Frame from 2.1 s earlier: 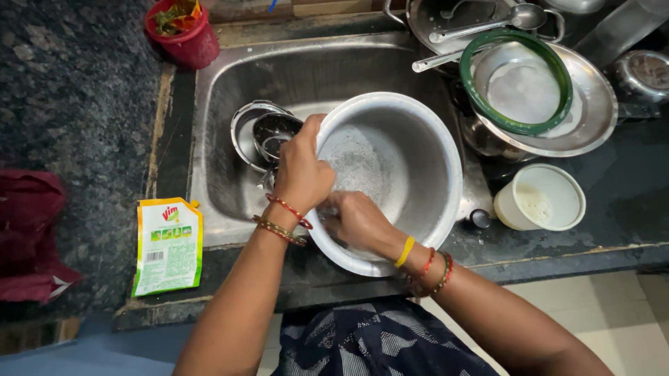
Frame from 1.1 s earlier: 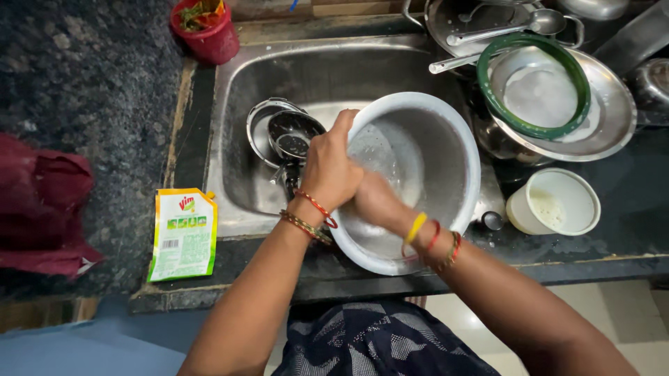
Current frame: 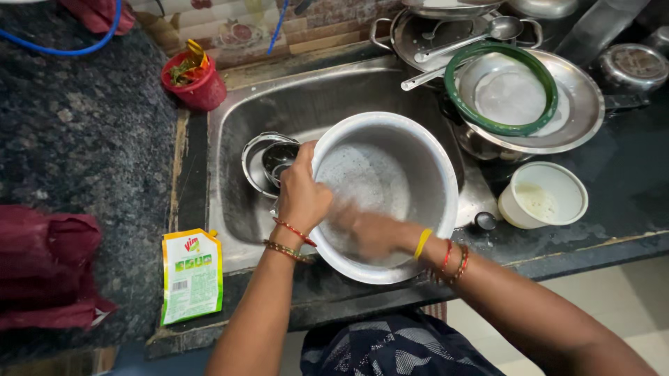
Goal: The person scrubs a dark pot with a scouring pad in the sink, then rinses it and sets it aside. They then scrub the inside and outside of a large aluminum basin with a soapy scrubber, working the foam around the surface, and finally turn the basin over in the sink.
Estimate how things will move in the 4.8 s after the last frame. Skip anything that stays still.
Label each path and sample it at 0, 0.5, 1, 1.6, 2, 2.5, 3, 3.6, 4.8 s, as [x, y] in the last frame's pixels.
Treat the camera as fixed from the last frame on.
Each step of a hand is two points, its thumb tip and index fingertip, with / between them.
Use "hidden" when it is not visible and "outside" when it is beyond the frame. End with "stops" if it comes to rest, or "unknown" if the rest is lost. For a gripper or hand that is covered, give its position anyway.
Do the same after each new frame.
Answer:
soapy steel wool scrubber: [341, 221] [364, 171] [327, 185] [337, 224] [363, 226] [366, 232] [340, 170] [339, 230] [335, 206]
left hand: [313, 181]/[319, 143] [312, 178]/[321, 140] [314, 179]/[319, 145] [311, 179]/[320, 142] [317, 179]/[324, 139] [316, 180]/[324, 141] [319, 177]/[328, 138] [326, 178]/[337, 137] [311, 191]/[311, 150]
right hand: [365, 239]/[344, 217] [370, 214]/[354, 187] [344, 211]/[321, 191] [359, 232]/[327, 212] [371, 243]/[347, 217] [390, 254]/[383, 244] [353, 211]/[326, 187] [330, 243]/[327, 225] [353, 223]/[322, 206]

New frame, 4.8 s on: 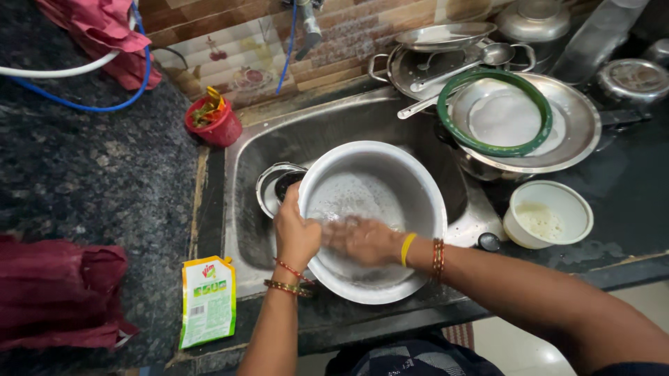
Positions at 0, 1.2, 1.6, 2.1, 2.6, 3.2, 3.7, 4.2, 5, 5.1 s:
soapy steel wool scrubber: [334, 232] [324, 206] [353, 192] [344, 249] [375, 193] [375, 205] [337, 241] [358, 187] [379, 191] [380, 244]
right hand: [352, 248]/[323, 232] [339, 239]/[324, 217] [367, 228]/[350, 202] [357, 245]/[339, 240] [375, 218]/[370, 212] [375, 231]/[373, 222] [353, 239]/[341, 230] [361, 221]/[352, 208] [383, 213]/[384, 205] [386, 246]/[388, 244]

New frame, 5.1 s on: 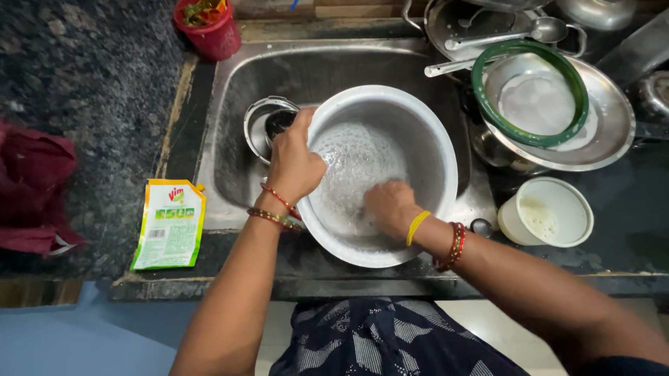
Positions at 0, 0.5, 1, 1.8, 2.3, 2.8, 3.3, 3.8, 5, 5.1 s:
soapy steel wool scrubber: [371, 207] [377, 126] [368, 124] [384, 167] [382, 144] [355, 165] [354, 188] [361, 139] [359, 228] [328, 202]
right hand: [378, 210]/[380, 208] [377, 149]/[376, 139] [367, 145]/[363, 140] [392, 190]/[385, 178] [377, 167]/[374, 163] [370, 156]/[365, 146] [360, 203]/[349, 192] [366, 168]/[362, 155] [372, 238]/[373, 238] [330, 216]/[312, 197]

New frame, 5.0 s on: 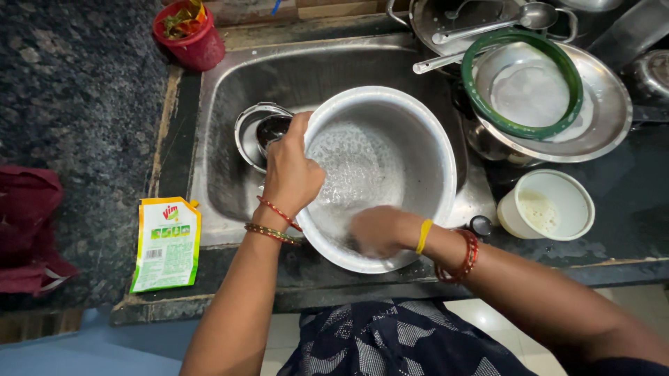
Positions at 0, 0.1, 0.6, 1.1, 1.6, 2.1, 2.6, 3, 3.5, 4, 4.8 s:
soapy steel wool scrubber: [356, 236] [322, 214] [338, 232] [352, 237] [366, 237] [370, 234] [375, 211] [369, 144] [364, 178] [389, 210] [319, 119]
right hand: [371, 246]/[372, 245] [325, 228]/[306, 210] [343, 240]/[348, 239] [359, 242]/[363, 240] [376, 239]/[379, 237] [363, 240]/[382, 236] [380, 213]/[384, 210] [362, 170]/[365, 135] [375, 211]/[365, 173] [380, 226]/[387, 219] [341, 122]/[325, 93]

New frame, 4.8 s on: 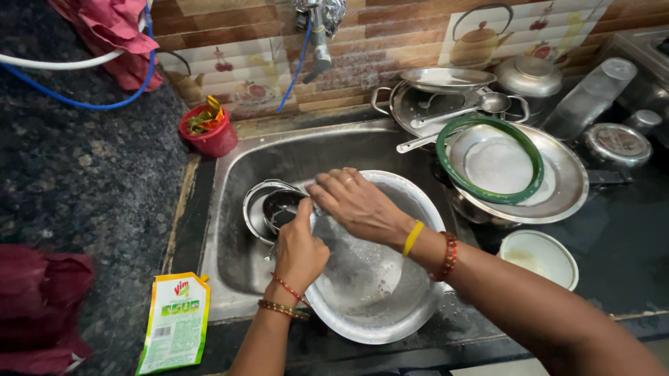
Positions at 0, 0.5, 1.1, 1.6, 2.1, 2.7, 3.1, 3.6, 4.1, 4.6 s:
large aluminum basin: [373, 256] [373, 253] [374, 260] [375, 264] [363, 268] [363, 273] [371, 262] [389, 262] [390, 260] [385, 264]
soapy steel wool scrubber: [319, 202] [373, 176] [379, 179] [387, 181] [366, 181] [367, 186] [411, 223] [358, 303] [354, 310] [358, 315]
left hand: [312, 235]/[312, 200] [311, 234]/[314, 196] [309, 244]/[312, 207] [312, 246]/[313, 209] [301, 248]/[308, 211] [306, 246]/[317, 213] [327, 230]/[330, 199] [360, 226]/[367, 198] [358, 221]/[365, 199] [372, 214]/[378, 202]
right hand: [337, 203]/[323, 181] [354, 194]/[370, 164] [372, 167]/[383, 184] [379, 168]/[392, 185] [359, 173]/[368, 187] [355, 192]/[373, 188] [404, 238]/[415, 218] [357, 311]/[351, 311] [353, 312]/[349, 316] [361, 320]/[353, 313]

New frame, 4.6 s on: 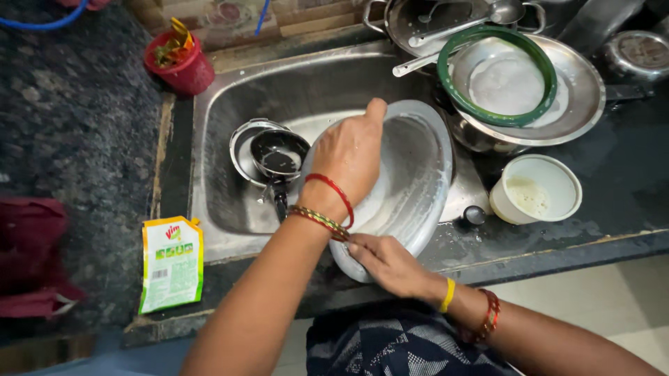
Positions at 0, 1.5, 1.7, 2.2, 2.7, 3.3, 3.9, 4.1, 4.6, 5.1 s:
large aluminum basin: [380, 190] [403, 190] [397, 193] [389, 195] [387, 195] [393, 192] [397, 190] [390, 190] [371, 185] [365, 182]
soapy steel wool scrubber: [353, 247] [363, 242] [411, 184] [410, 196] [409, 191] [361, 245] [363, 250] [422, 187] [398, 250] [382, 272]
left hand: [365, 135]/[371, 121] [369, 154]/[371, 122] [364, 160]/[366, 127] [353, 159]/[355, 128] [349, 160]/[351, 129] [356, 152]/[360, 126] [362, 147]/[369, 119] [351, 152]/[356, 123] [317, 148]/[323, 122] [311, 148]/[315, 126]
right hand: [356, 251]/[348, 245] [361, 250]/[347, 236] [398, 217]/[394, 189] [385, 231]/[383, 205] [385, 227]/[379, 205] [357, 251]/[350, 238] [368, 250]/[352, 239] [426, 228]/[404, 212] [399, 269]/[379, 248] [397, 281]/[376, 268]

